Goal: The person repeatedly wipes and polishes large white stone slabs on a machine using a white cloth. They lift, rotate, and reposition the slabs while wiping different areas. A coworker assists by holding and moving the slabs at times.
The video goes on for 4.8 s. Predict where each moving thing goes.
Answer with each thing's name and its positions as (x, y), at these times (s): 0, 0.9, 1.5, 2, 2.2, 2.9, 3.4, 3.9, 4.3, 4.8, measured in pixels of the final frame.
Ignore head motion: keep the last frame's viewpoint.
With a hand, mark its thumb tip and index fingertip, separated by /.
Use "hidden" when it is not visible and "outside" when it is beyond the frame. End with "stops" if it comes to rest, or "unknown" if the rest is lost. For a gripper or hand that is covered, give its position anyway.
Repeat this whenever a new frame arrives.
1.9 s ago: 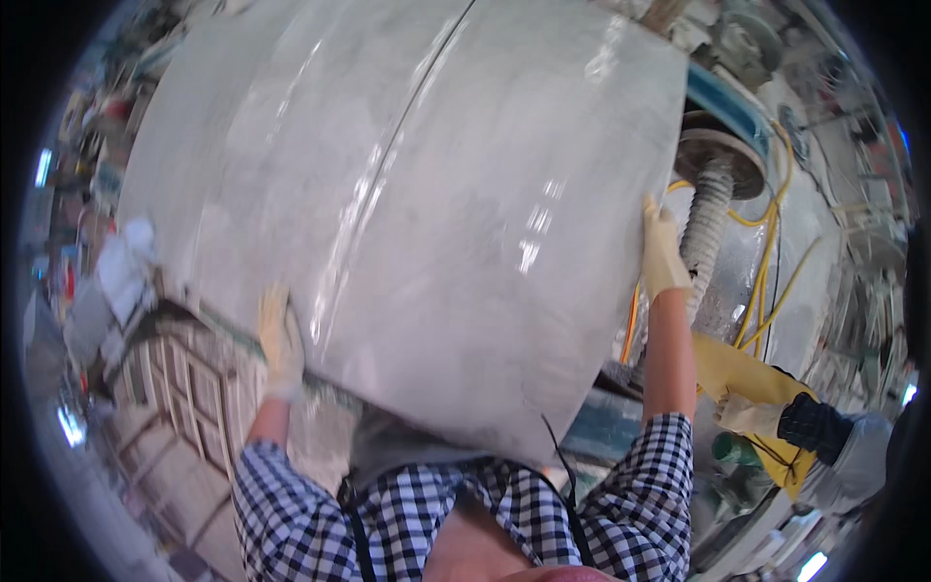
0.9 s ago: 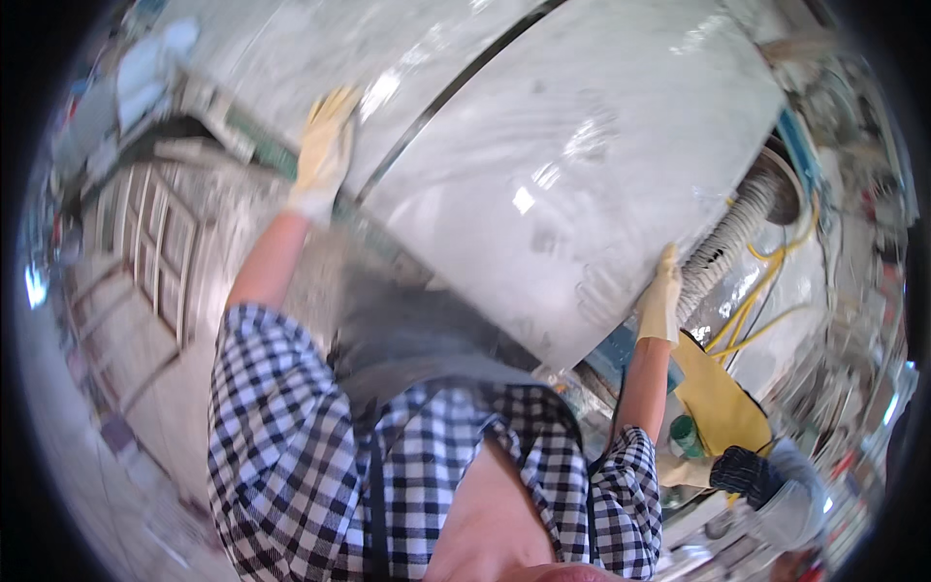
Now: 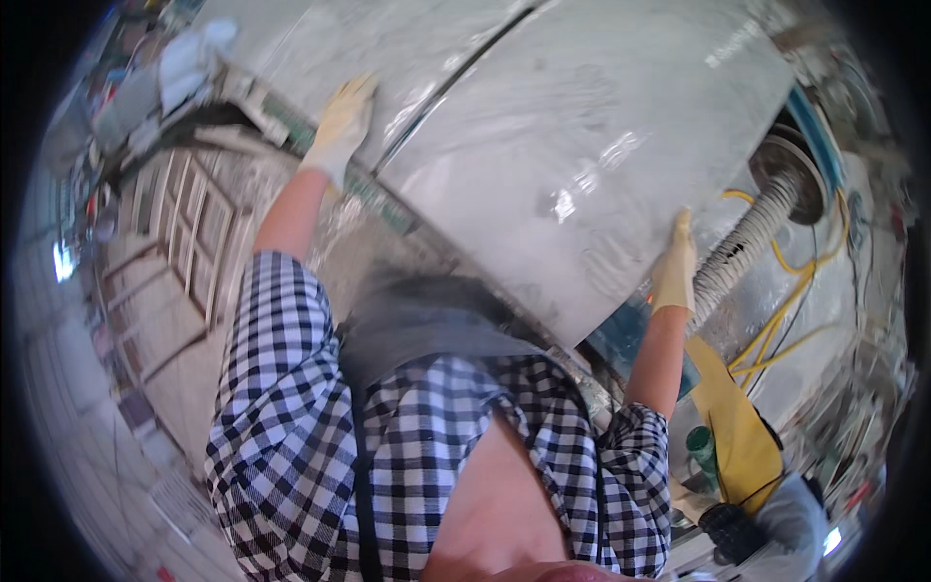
large white polished stone slab: (589, 172) (606, 147) (597, 168) (607, 154) (622, 156) (637, 113) (633, 112) (661, 127) stops
left hand: (370, 99)/(378, 77) (428, 97)/(417, 69) (331, 123)/(325, 106) (344, 109)/(343, 90) (348, 106)/(346, 86) (424, 160)/(414, 127) (360, 142)/(364, 119) (325, 59)/(334, 41) (335, 53)/(342, 42) (288, 156)/(300, 136)
right hand: (684, 211)/(670, 214) (688, 209)/(684, 213) (729, 170)/(717, 174) (702, 193)/(688, 190) (696, 203)/(684, 199) (699, 189)/(713, 190) (465, 147)/(465, 111) (324, 102)/(322, 75) (327, 106)/(326, 79) (324, 89)/(324, 69)

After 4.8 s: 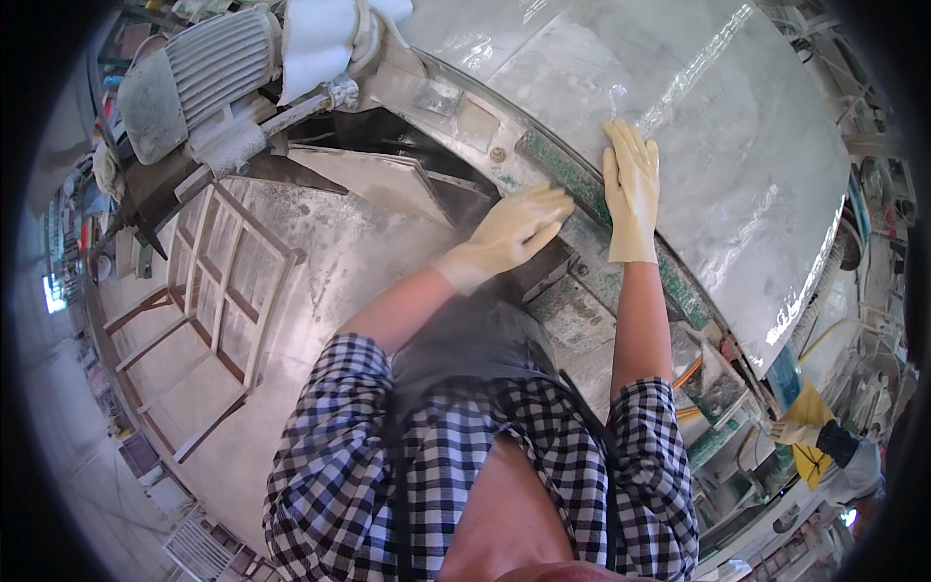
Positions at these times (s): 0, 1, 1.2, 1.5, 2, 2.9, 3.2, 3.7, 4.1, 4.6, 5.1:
left hand: (559, 225)/(569, 201) (604, 126)/(602, 98) (609, 131)/(609, 103) (614, 130)/(613, 104) (612, 131)/(612, 107) (601, 231)/(626, 214) (601, 231)/(629, 211) (582, 281)/(564, 266) (588, 289)/(550, 267) (584, 283)/(570, 275) (610, 222)/(614, 215)
right hand: (611, 152)/(610, 127) (608, 162)/(613, 132) (613, 165)/(619, 135) (615, 161)/(622, 133) (609, 149)/(618, 125) (595, 130)/(602, 102) (598, 122)/(603, 98) (777, 264)/(769, 242) (776, 304)/(758, 279) (711, 209)/(722, 199) (686, 176)/(707, 160)

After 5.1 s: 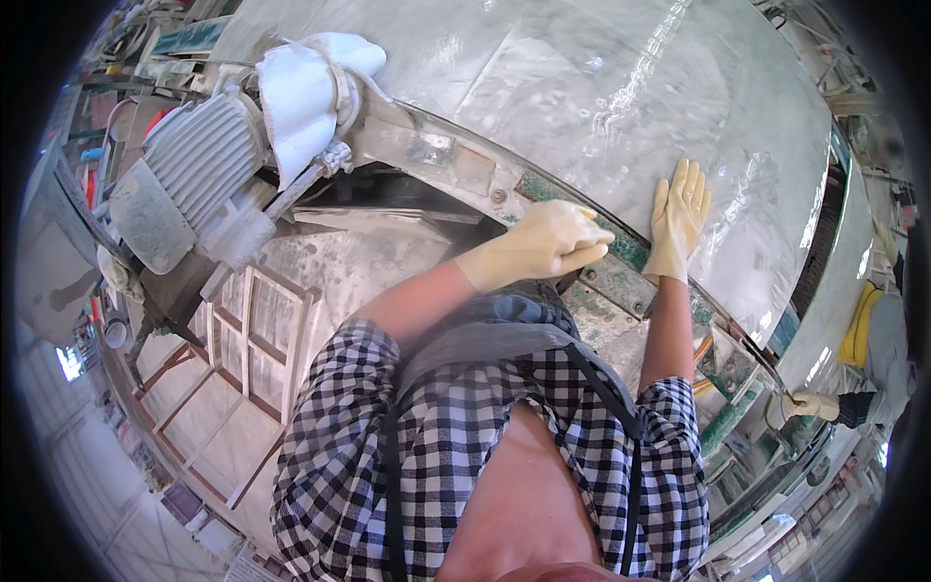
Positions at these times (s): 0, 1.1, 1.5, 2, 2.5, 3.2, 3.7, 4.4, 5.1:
left hand: (603, 252)/(606, 242) (569, 110)/(566, 87) (564, 107)/(557, 81) (578, 119)/(571, 89) (589, 109)/(584, 87) (370, 371)/(376, 366) (296, 396)/(309, 390) (236, 326)/(250, 324) (158, 239)/(168, 239)
right hand: (671, 180)/(690, 160) (670, 188)/(692, 168) (627, 163)/(636, 130) (628, 167)/(636, 132) (638, 167)/(646, 133) (595, 179)/(598, 166) (282, 345)/(293, 336) (190, 232)/(202, 225) (187, 71)/(199, 71)

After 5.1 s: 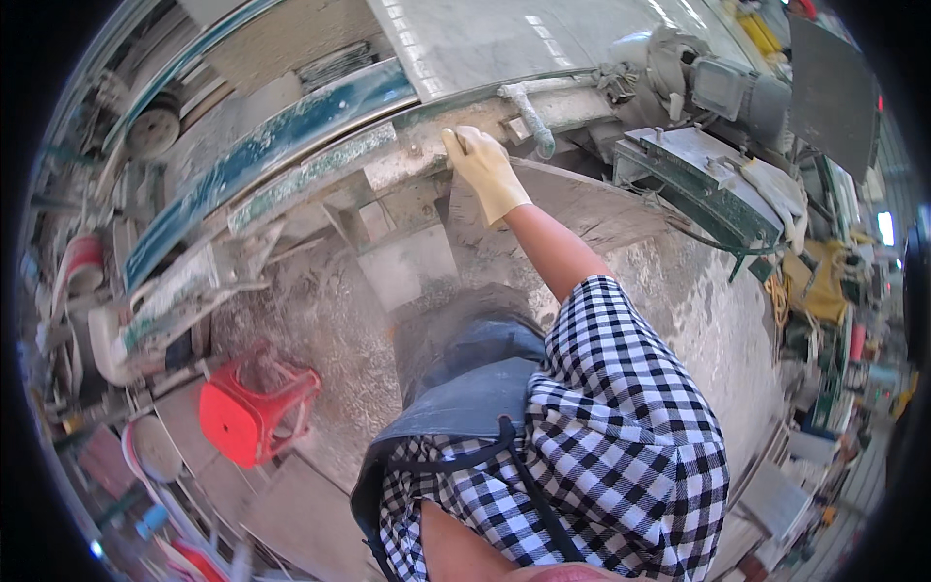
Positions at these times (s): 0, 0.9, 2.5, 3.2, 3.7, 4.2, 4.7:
left hand: (323, 452)/(328, 446) (277, 139)/(293, 140) (348, 60)/(348, 45) (353, 73)/(357, 52) (357, 73)/(361, 50) (365, 62)/(369, 46) (366, 61)/(375, 45)
right hand: (440, 137)/(448, 145) (343, 118)/(368, 91) (355, 75)/(365, 50) (348, 87)/(369, 59) (350, 84)/(366, 56) (359, 74)/(361, 54) (354, 83)/(351, 71)

